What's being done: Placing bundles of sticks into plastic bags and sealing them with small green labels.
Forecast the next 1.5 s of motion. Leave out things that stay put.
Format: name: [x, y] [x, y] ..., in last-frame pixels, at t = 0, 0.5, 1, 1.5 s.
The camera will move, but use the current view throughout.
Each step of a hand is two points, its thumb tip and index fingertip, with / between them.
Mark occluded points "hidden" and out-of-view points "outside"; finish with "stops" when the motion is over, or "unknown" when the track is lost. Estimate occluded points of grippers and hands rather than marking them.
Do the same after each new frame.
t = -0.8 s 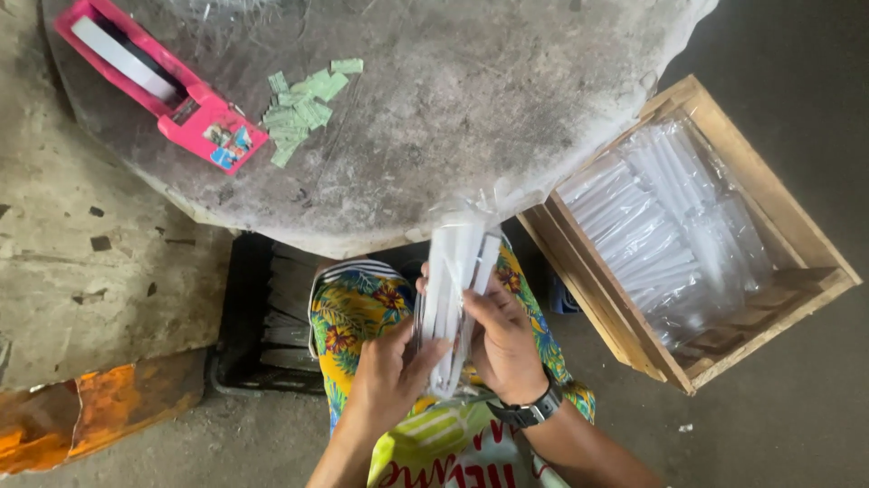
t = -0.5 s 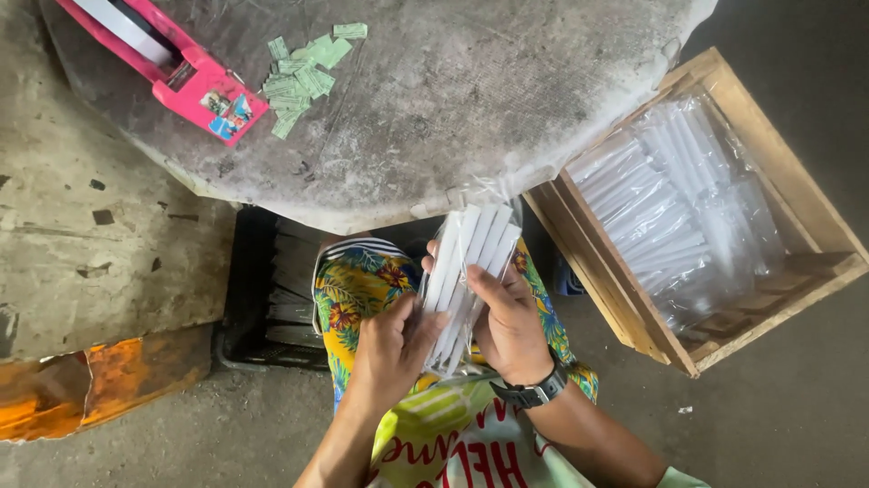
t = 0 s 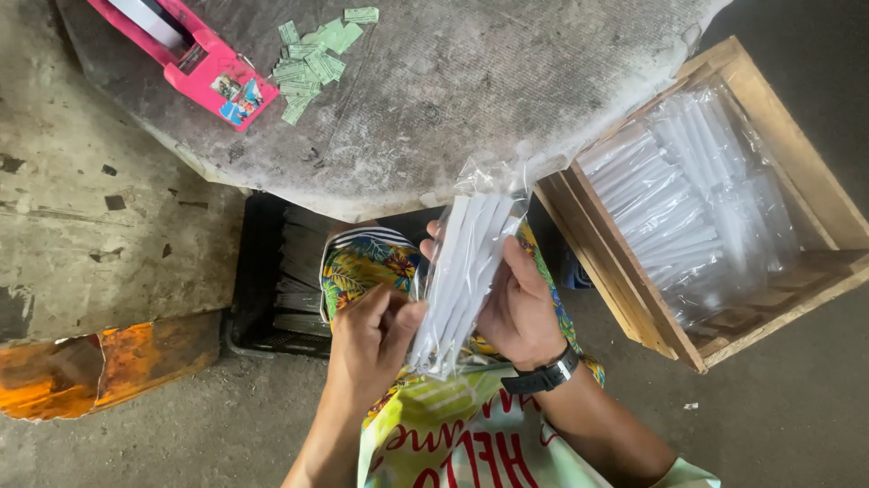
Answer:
clear plastic bag of white sticks: [464, 275] [440, 322] [451, 296] [442, 298]
left hand: [422, 307]/[406, 325] [426, 269]/[441, 237] [410, 285]/[392, 241] [402, 312]/[399, 329]
right hand: [510, 240]/[456, 216] [437, 308]/[412, 296] [466, 247]/[430, 250] [459, 244]/[423, 238]

